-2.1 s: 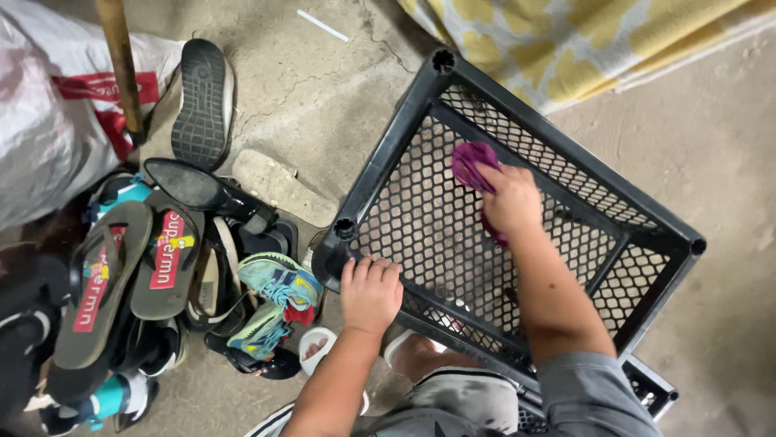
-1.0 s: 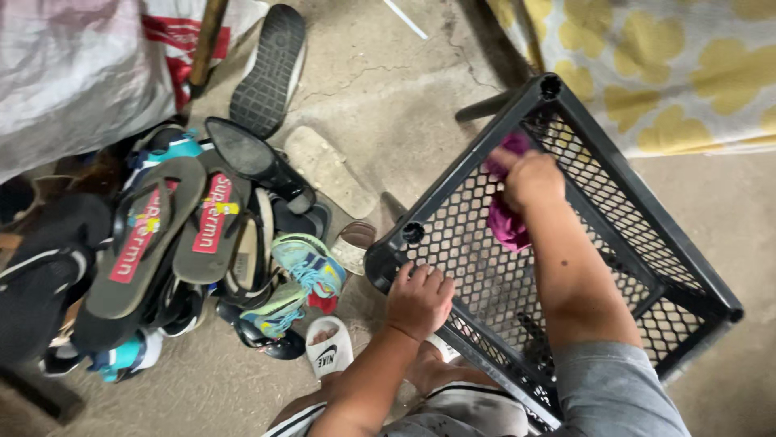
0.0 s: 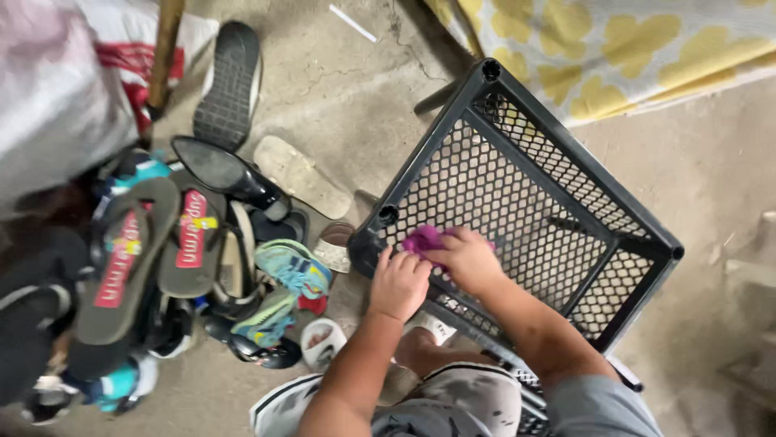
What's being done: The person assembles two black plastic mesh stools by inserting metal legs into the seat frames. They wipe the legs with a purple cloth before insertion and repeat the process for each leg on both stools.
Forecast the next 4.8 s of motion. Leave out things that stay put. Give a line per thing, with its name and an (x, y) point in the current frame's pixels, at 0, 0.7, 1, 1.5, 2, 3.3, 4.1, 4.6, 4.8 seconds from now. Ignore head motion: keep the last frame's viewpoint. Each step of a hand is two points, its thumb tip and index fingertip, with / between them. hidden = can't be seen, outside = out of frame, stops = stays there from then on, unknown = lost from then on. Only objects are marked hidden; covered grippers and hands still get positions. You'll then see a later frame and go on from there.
purple cloth: (427, 242) (517, 279) (522, 293) (529, 323) (546, 323) (580, 325) (664, 417) outside outside
black mesh stool frame with legs: (512, 218) (552, 210) (550, 212) (540, 220) (538, 225) (503, 205) stops
left hand: (426, 273)/(427, 265) (435, 259)/(414, 244) (435, 254)/(412, 245) (430, 250)/(408, 233) (431, 246)/(415, 227) (566, 348)/(556, 309) (629, 398)/(630, 379) outside/(650, 435) outside
right hand: (445, 265)/(424, 252) (522, 280)/(535, 262) (533, 293)/(547, 277) (546, 323)/(564, 313) (563, 322)/(580, 315) (577, 329)/(580, 312) (664, 417)/(695, 412) outside outside

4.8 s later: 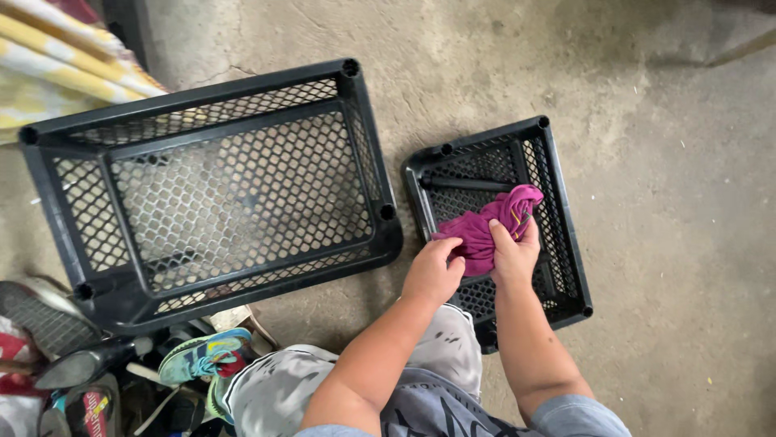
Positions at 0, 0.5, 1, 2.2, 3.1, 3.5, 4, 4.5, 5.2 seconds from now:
purple cloth: (485, 229) (489, 243) (486, 248) (522, 277) (530, 289) (521, 274) (570, 285) (553, 296) (552, 299)
left hand: (461, 258)/(458, 240) (462, 253)/(459, 237) (460, 257)/(458, 242) (464, 257)/(462, 244) (492, 280)/(491, 261) (500, 288)/(511, 273) (484, 231)/(480, 226) (487, 261)/(489, 252) (488, 275)/(492, 258)
right hand: (493, 222)/(509, 202) (493, 234)/(500, 220) (502, 246)/(513, 241) (529, 271)/(540, 261) (542, 283)/(555, 273) (510, 276)/(525, 258) (574, 280)/(589, 278) (557, 294)/(571, 292) (555, 295)/(568, 293)

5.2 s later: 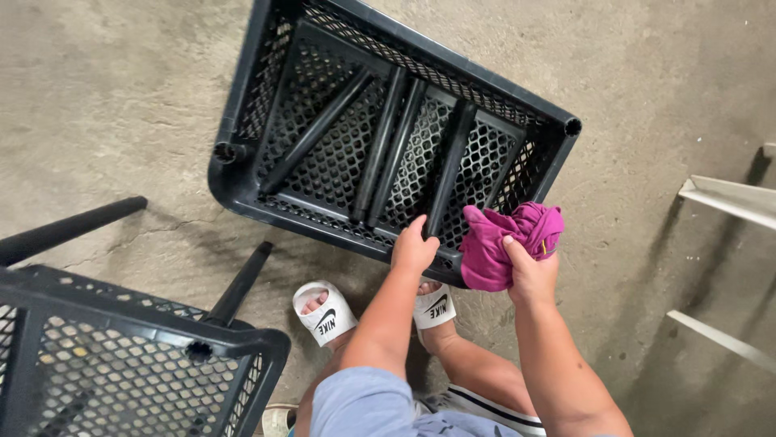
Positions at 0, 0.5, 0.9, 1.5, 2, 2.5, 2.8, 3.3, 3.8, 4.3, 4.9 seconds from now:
purple cloth: (506, 243) (490, 252) (546, 351) outside outside hidden hidden hidden hidden hidden hidden
black tube leg: (450, 170) (452, 197) (423, 299) outside outside outside outside outside outside outside outside
left hand: (432, 239)/(421, 213) (398, 266)/(407, 245) (319, 413)/(340, 374) outside outside outside outside outside outside outside outside
right hand: (505, 237)/(521, 214) (496, 246)/(510, 214) (571, 354)/(569, 279) outside outside unknown

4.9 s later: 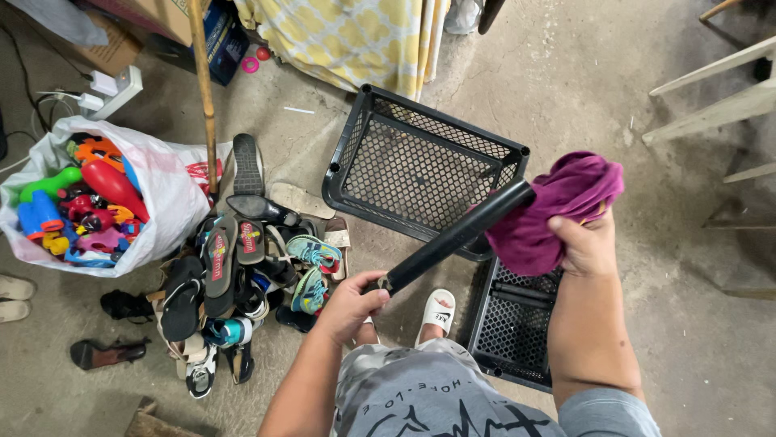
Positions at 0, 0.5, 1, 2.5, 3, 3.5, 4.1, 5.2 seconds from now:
purple cloth: (552, 212) (543, 239) (528, 245) (500, 246) (491, 248) (515, 238) (485, 251) (530, 222)
black tube leg: (453, 238) (457, 257) (450, 263) (479, 225) (476, 230) (484, 246) (481, 218) (465, 242)
left hand: (387, 295)/(391, 276) (385, 294)/(395, 288) (386, 302)/(393, 288) (430, 294)/(426, 269) (433, 292)/(445, 291) (420, 287)/(437, 281) (431, 273)/(442, 260) (413, 300)/(420, 278)
right hand: (552, 222)/(571, 176) (541, 253)/(538, 207) (533, 226)/(528, 212) (511, 203)/(508, 185) (506, 209)/(492, 190) (552, 200)/(520, 183) (494, 216)/(480, 194) (549, 193)/(549, 168)

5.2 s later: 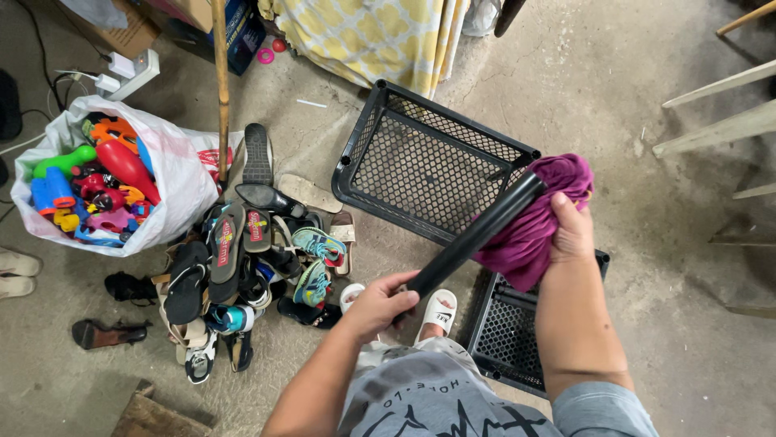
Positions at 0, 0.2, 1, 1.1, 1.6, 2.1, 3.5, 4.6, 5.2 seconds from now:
purple cloth: (536, 222) (542, 221) (522, 239) (519, 239) (522, 234) (520, 235) (496, 241) (473, 261) (491, 250)
black tube leg: (470, 240) (467, 242) (459, 248) (459, 246) (465, 256) (460, 242) (492, 206) (486, 181) (491, 195)
left hand: (416, 296)/(423, 275) (410, 297)/(418, 275) (415, 296)/(406, 266) (411, 293)/(407, 267) (411, 294)/(425, 292) (414, 296)/(406, 265) (447, 272)/(451, 243) (453, 251)/(447, 229) (447, 243)/(459, 229)
right hand: (557, 194)/(557, 169) (556, 206)/(559, 168) (534, 200)/(534, 188) (532, 199)/(532, 187) (539, 211)/(540, 185) (532, 197)/(535, 179) (513, 203)/(504, 180) (473, 227)/(467, 206) (502, 203)/(496, 182)

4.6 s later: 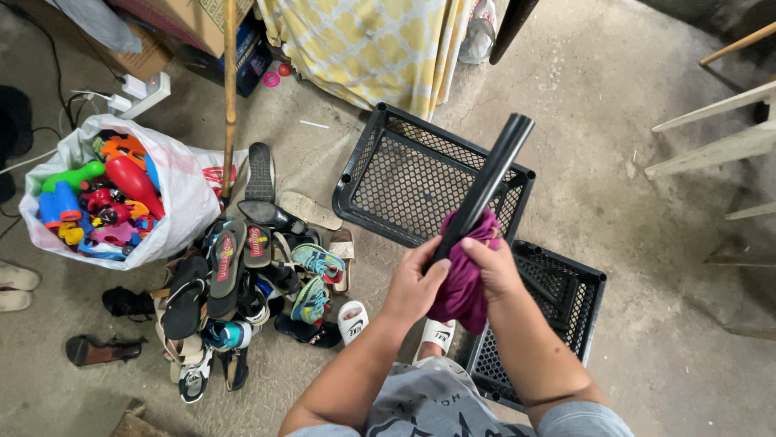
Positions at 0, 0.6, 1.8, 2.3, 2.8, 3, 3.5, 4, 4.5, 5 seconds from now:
purple cloth: (466, 273) (483, 262) (474, 273) (453, 275) (455, 278) (455, 279) (459, 275) (459, 253) (453, 273) (452, 269)
black tube leg: (479, 197) (483, 210) (464, 177) (449, 156) (436, 152) (429, 153) (384, 167) (380, 172) (377, 200) (375, 198)
left hand: (446, 263)/(442, 242) (442, 256)/(453, 242) (461, 256)/(456, 234) (441, 235)/(434, 210) (433, 230)/(430, 206) (449, 230)/(432, 207) (434, 227)/(422, 207) (438, 229)/(417, 211) (412, 220)/(413, 222) (408, 215)/(409, 217)
right hand: (466, 240)/(461, 220) (494, 217)/(488, 198) (478, 239)/(476, 223) (435, 280)/(434, 255) (440, 276)/(440, 253) (440, 277)/(439, 256) (461, 270)/(459, 241) (427, 272)/(446, 252) (438, 282)/(443, 248) (448, 267)/(448, 239)

